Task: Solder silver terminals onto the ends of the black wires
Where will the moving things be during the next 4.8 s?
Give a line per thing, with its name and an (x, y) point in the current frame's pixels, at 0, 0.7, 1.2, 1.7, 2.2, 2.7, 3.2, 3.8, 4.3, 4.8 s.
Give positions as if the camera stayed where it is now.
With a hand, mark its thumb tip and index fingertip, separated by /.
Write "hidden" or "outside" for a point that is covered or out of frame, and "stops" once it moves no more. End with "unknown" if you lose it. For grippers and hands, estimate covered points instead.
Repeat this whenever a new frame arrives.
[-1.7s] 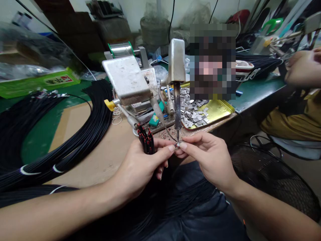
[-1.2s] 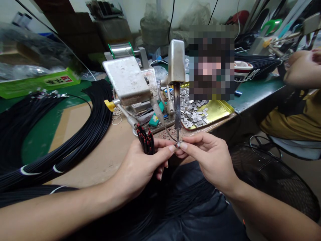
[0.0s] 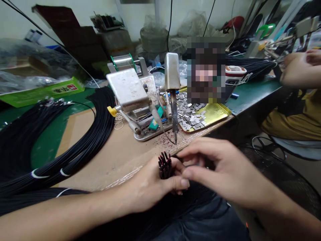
bundle of black wires: (165, 167) (163, 162) (163, 162) (154, 153) (155, 155) (156, 157) (153, 153) (148, 147) (146, 145) (146, 145)
small silver terminal: hidden hidden hidden hidden hidden hidden (203, 118) (207, 121) (180, 142) (177, 145)
left hand: (193, 182)/(191, 180) (190, 166)/(186, 183) (182, 159)/(183, 179) (185, 163)/(176, 167) (186, 169)/(178, 170) (189, 173)/(182, 171) (182, 161)/(180, 154) (176, 151)/(174, 150) (175, 145)/(173, 149) (175, 146)/(174, 149)
right hand: (188, 170)/(180, 161) (189, 171)/(195, 184) (173, 194)/(168, 199) (178, 162)/(186, 160) (183, 166)/(188, 166) (188, 144)/(191, 148) (204, 121)/(202, 115) (211, 118)/(208, 119) (179, 142)/(183, 136) (177, 149)/(181, 141)

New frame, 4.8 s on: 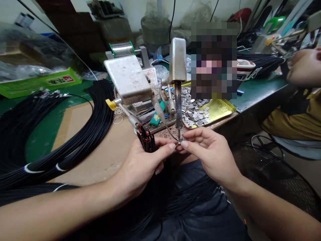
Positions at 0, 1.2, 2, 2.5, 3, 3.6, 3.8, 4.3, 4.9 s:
bundle of black wires: (147, 141) (148, 139) (148, 140) (148, 140) (147, 140) (157, 150) (166, 159) (155, 150) (159, 154)
small silver terminal: (181, 141) (181, 141) (180, 143) (180, 143) (180, 144) (188, 154) hidden hidden hidden
left hand: (179, 143)/(177, 146) (179, 144)/(176, 147) (180, 147)/(177, 146) (181, 147)/(177, 149) (181, 149)/(176, 149) (188, 157)/(186, 162) (195, 172)/(194, 169) (186, 151)/(183, 164) (191, 160)/(187, 163)
right hand: (180, 146)/(184, 137) (181, 144)/(183, 137) (180, 145)/(184, 140) (181, 145)/(185, 140) (180, 147)/(184, 142) (189, 156)/(193, 154) (186, 158)/(181, 151) (189, 149)/(191, 150) (201, 120)/(199, 118)

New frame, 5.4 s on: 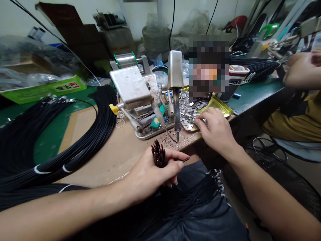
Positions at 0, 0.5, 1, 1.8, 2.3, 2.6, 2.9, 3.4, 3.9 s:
bundle of black wires: (159, 155) (149, 144) (148, 143) (147, 142) (148, 143) (149, 144) (149, 144) (148, 145) (153, 152)
small silver terminal: hidden (183, 140) (180, 142) (179, 142) (179, 144) (179, 145) (179, 145) (178, 145) (187, 150)
left hand: (187, 162)/(189, 160) (179, 147)/(177, 148) (178, 146)/(176, 149) (177, 146)/(176, 149) (178, 147)/(175, 150) (177, 147)/(176, 148) (178, 147)/(176, 149) (178, 147)/(176, 150) (182, 151)/(183, 156)
right hand: (197, 120)/(197, 123) (184, 141)/(182, 135) (180, 144)/(183, 139) (180, 143)/(183, 139) (178, 147)/(183, 142) (178, 148)/(184, 143) (178, 150)/(184, 144) (178, 149)/(183, 145) (188, 153)/(190, 149)

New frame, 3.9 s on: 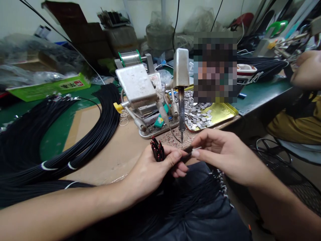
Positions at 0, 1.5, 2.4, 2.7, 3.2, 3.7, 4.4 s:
bundle of black wires: (158, 151) (161, 152) (159, 151) (155, 145) (151, 142) stops
small silver terminal: hidden hidden hidden (207, 113) (185, 142) stops
left hand: (187, 151)/(188, 156) (192, 161)/(183, 167) (190, 161)/(189, 157) (185, 153)/(183, 148) (183, 147)/(180, 147) stops
right hand: (193, 153)/(195, 149) (187, 163)/(196, 164) (201, 116)/(202, 115) (206, 116)/(210, 112) (183, 145)/(189, 139) (184, 146)/(189, 139) (182, 148)/(188, 142)

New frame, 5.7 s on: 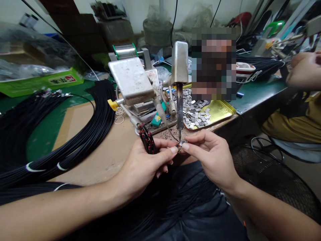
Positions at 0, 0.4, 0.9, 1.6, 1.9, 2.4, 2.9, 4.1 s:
bundle of black wires: (147, 142) (148, 142) (154, 147) (171, 168) (167, 162) (163, 162) (162, 159) (147, 141)
left hand: (182, 150)/(177, 148) (181, 150)/(177, 148) (186, 153)/(182, 159) (189, 199)/(190, 177) (191, 170)/(190, 177) (190, 176)/(186, 182) (193, 170)/(187, 172) (180, 147)/(179, 147)
right hand: (181, 147)/(186, 142) (182, 147)/(186, 144) (185, 149)/(189, 143) (176, 182)/(178, 182) (185, 161)/(183, 168) (183, 172)/(197, 172) (202, 127)/(197, 123) (182, 144)/(185, 137)

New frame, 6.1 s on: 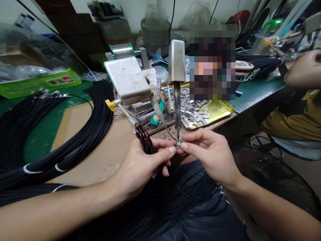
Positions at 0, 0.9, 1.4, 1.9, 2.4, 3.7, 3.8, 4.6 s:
bundle of black wires: (145, 142) (155, 149) (169, 168) (170, 165) (161, 155) (151, 144) (148, 142) (146, 141)
small silver terminal: (180, 143) (186, 147) hidden hidden hidden hidden hidden hidden
small silver terminal: hidden hidden hidden hidden hidden (211, 109) (208, 117) (180, 140)
left hand: (180, 149)/(176, 148) (186, 157)/(183, 166) (193, 194)/(196, 181) (194, 180)/(190, 182) (195, 170)/(180, 171) (181, 153)/(178, 146) (178, 150)/(175, 144) (178, 144)/(175, 146)
right hand: (180, 147)/(185, 140) (187, 150)/(189, 147) (178, 172)/(174, 169) (181, 160)/(182, 164) (182, 164)/(194, 171) (216, 110)/(210, 109) (209, 115)/(209, 115) (179, 143)/(184, 138)

